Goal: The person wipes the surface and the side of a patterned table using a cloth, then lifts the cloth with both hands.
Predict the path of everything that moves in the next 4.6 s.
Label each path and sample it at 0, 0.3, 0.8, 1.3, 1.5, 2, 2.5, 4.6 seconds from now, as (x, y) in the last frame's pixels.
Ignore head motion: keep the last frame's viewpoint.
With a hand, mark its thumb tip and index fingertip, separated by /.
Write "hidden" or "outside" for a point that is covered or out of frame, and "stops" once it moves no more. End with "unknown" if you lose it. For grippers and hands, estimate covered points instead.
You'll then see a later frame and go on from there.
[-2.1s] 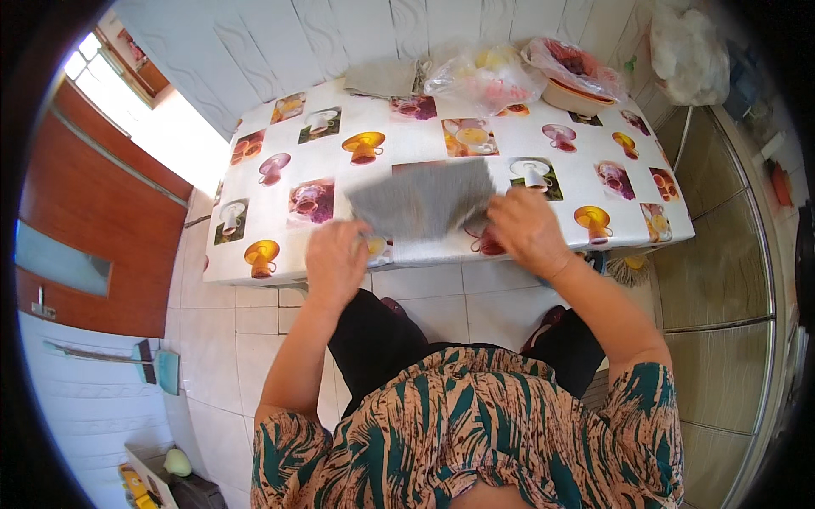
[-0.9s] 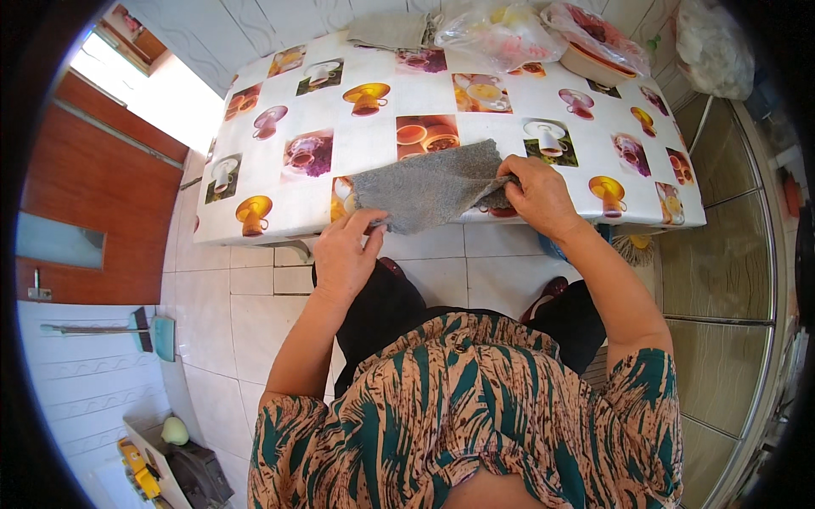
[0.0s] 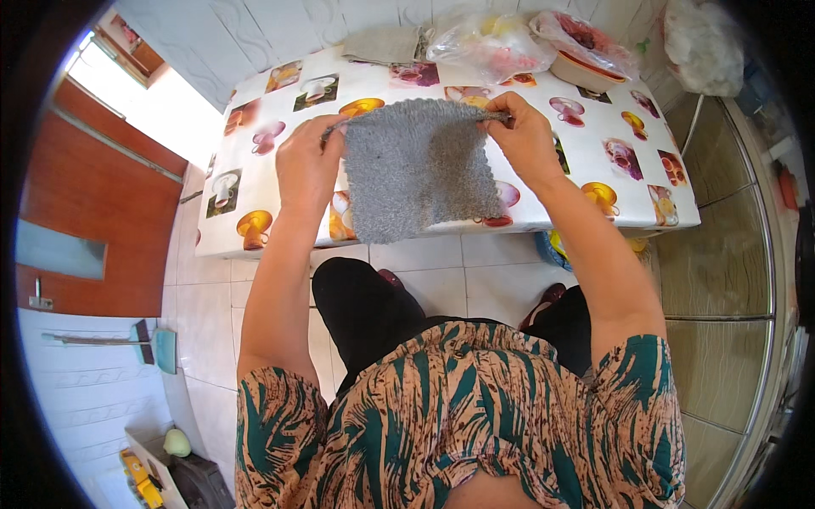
dark grey cleaning cloth: (419, 168) (419, 194) stops
left hand: (342, 134)/(343, 125) (359, 220)/(364, 208) (364, 243)/(369, 229) (365, 247)/(366, 244) (363, 235)/(369, 238) (358, 234)/(360, 237) (346, 229)/(360, 235) (359, 248)/(362, 238)
right hand: (488, 123)/(489, 114) (491, 195)/(487, 184) (499, 203)/(497, 195) (502, 214)/(494, 197) (501, 218)/(494, 196) (497, 218)/(491, 203) (503, 213)/(502, 207) (503, 210)/(502, 204)

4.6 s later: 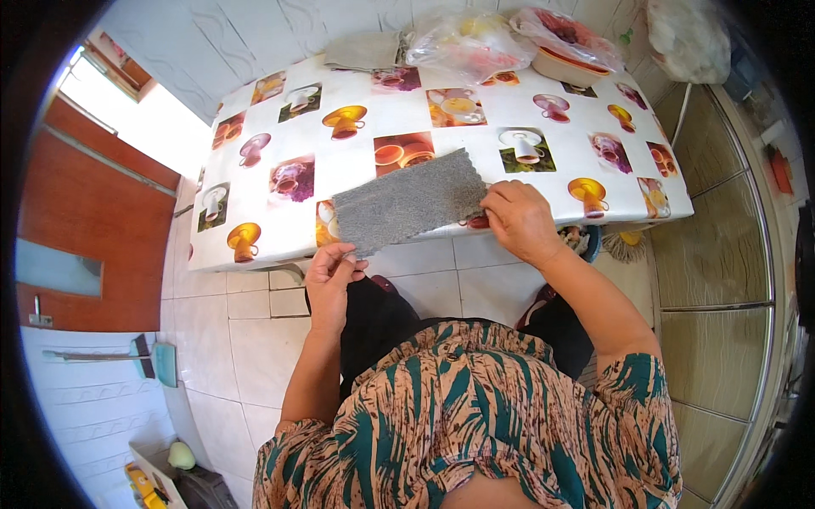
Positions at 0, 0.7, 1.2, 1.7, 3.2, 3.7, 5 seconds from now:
dark grey cleaning cloth: (410, 202) (418, 198) (449, 202) (433, 202) (421, 182) (422, 189) (443, 181)
left hand: (348, 255)/(351, 245) (337, 220)/(331, 191) (362, 204)/(355, 190) (349, 203)/(346, 187) (401, 202)/(373, 163) (350, 213)/(343, 187) (340, 205)/(338, 188)
right hand: (490, 211)/(488, 205) (509, 182)/(502, 159) (533, 181)/(532, 171) (523, 196)/(520, 188) (443, 202)/(464, 157) (484, 186)/(497, 175) (442, 183)/(454, 153)

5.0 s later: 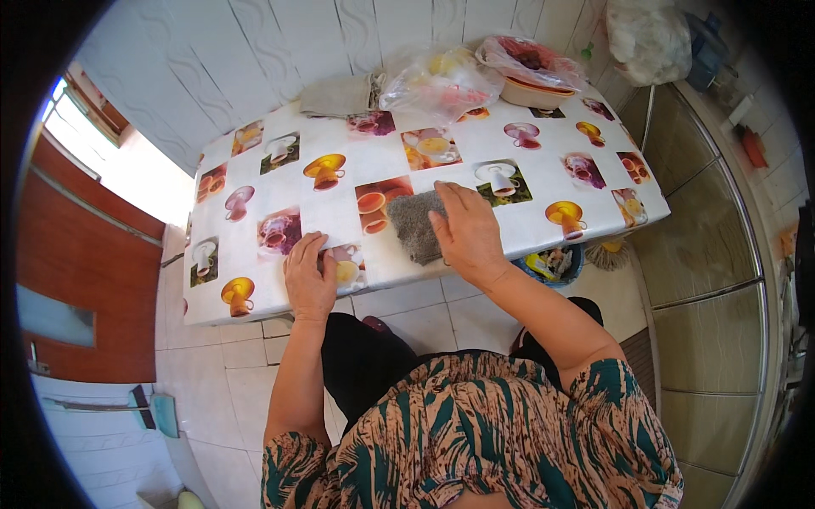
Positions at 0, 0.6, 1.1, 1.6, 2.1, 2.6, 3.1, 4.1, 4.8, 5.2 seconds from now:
dark grey cleaning cloth: (423, 224) (607, 199) (391, 204) (589, 186) (401, 160) (628, 186) (389, 226) (386, 207) (287, 165) (241, 245)
left hand: (326, 255)/(322, 239) (325, 255)/(321, 241) (309, 252)/(307, 243) (314, 258)/(313, 249) (308, 259)/(309, 252) (312, 256)/(311, 249) (315, 250)/(315, 241) (429, 222)/(405, 189) (310, 163)/(295, 149) (263, 242)/(245, 224)
right hand: (422, 226)/(431, 196) (574, 201)/(594, 184) (376, 240)/(369, 202) (563, 195)/(576, 175) (388, 192)/(383, 160) (607, 184)/(622, 172) (372, 262)/(370, 221) (483, 205)/(493, 182) (493, 209)/(500, 184) (489, 205)/(497, 182)

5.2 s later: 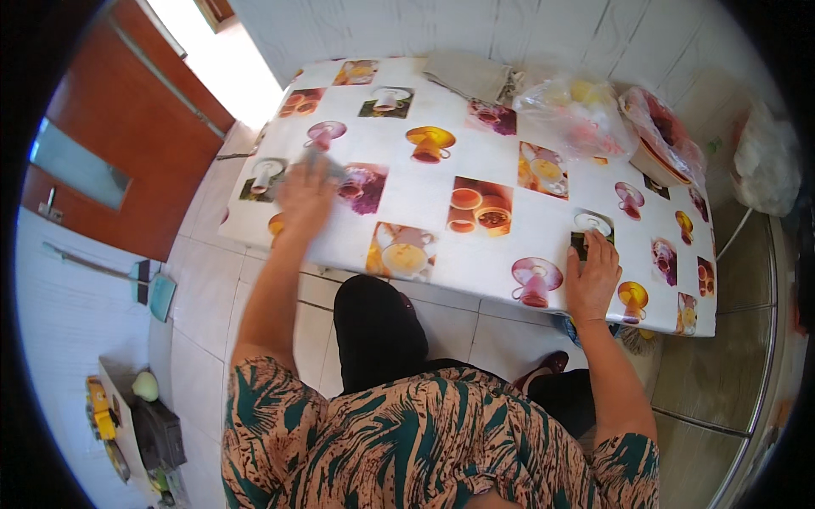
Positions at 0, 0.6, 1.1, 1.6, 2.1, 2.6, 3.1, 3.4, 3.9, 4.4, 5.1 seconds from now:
dark grey cleaning cloth: (313, 177) (331, 231) (317, 202) (476, 175) (251, 183) (458, 185) (327, 112) (377, 113) (392, 75) (317, 73) (313, 77)
left hand: (337, 183)/(326, 157) (365, 249)/(354, 217) (348, 212)/(333, 185) (502, 202)/(498, 170) (261, 184)/(247, 171) (476, 216)/(489, 183) (359, 116)/(345, 100) (394, 128)/(389, 104) (409, 83)/(404, 67) (334, 74)/(323, 64) (328, 81)/(322, 68)
right hand: (574, 252)/(590, 234) (583, 247)/(596, 229) (585, 246)/(597, 225) (551, 252)/(565, 230) (544, 256)/(561, 232) (545, 259)/(563, 233) (546, 266)/(564, 237) (547, 269)/(566, 239) (550, 278)/(568, 244) stops

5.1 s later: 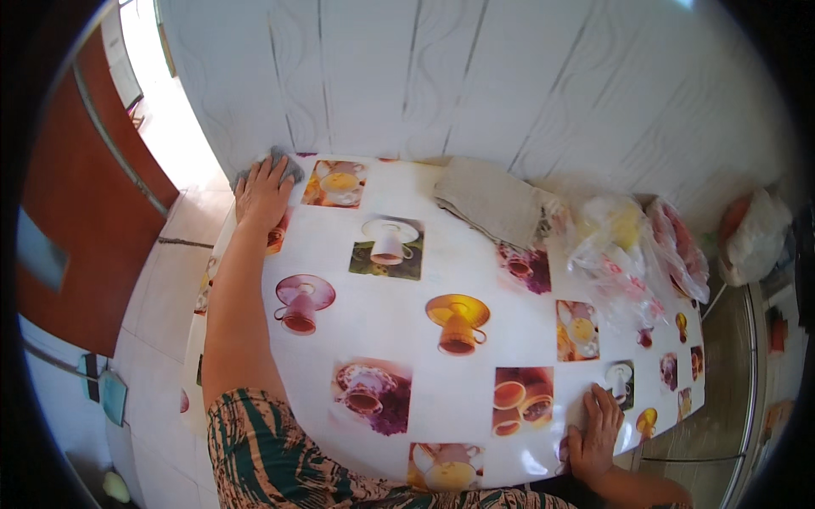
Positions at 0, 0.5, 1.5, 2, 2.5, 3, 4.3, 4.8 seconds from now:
dark grey cleaning cloth: (269, 173) (409, 271) (496, 398) (544, 411) (659, 386) (549, 385) (534, 339) (688, 370)
left hand: (288, 181)/(280, 159) (431, 301)/(430, 260) (522, 413)/(511, 376) (413, 380)/(394, 352) (423, 399)/(399, 372) (385, 391)/(367, 363) (572, 440)/(562, 445) (566, 432)/(557, 437)
right hand: (573, 433)/(591, 397) (564, 415)/(584, 386) (589, 396)/(590, 382) (499, 435)/(529, 393) (642, 379)/(658, 363) (524, 409)/(543, 369) (513, 374)/(512, 328) (672, 365)/(689, 349)

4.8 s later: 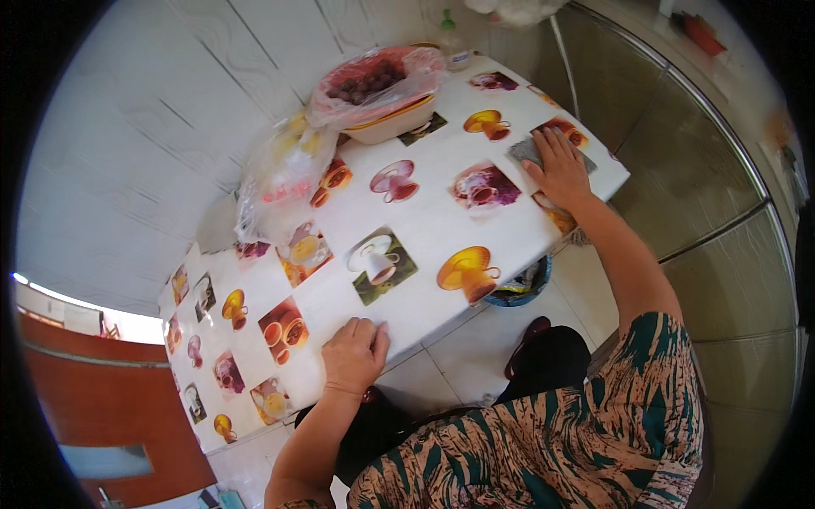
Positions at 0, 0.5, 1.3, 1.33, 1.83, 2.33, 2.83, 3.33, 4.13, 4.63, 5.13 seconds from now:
dark grey cleaning cloth: (550, 155) (405, 260) (456, 256) (460, 251) (586, 147) (459, 121) (490, 85) (574, 137) (425, 303) (460, 256) (458, 179)
left hand: (382, 329)/(371, 338) (374, 324)/(364, 336) (368, 320)/(358, 331) (368, 320)/(358, 331) (375, 327)/(365, 314) (373, 342)/(364, 325) (373, 344)/(359, 324) (375, 332)/(365, 317) (370, 311)/(366, 303) (370, 313)/(364, 301) (365, 316)/(357, 302)
right hand: (519, 167)/(530, 135) (397, 295)/(381, 258) (443, 287)/(436, 247) (450, 280)/(442, 241) (567, 160)/(575, 135) (451, 141)/(443, 113) (477, 96)/(482, 77) (573, 149)/(579, 127) (430, 328)/(411, 293) (441, 281)/(442, 241) (437, 202)/(439, 171)

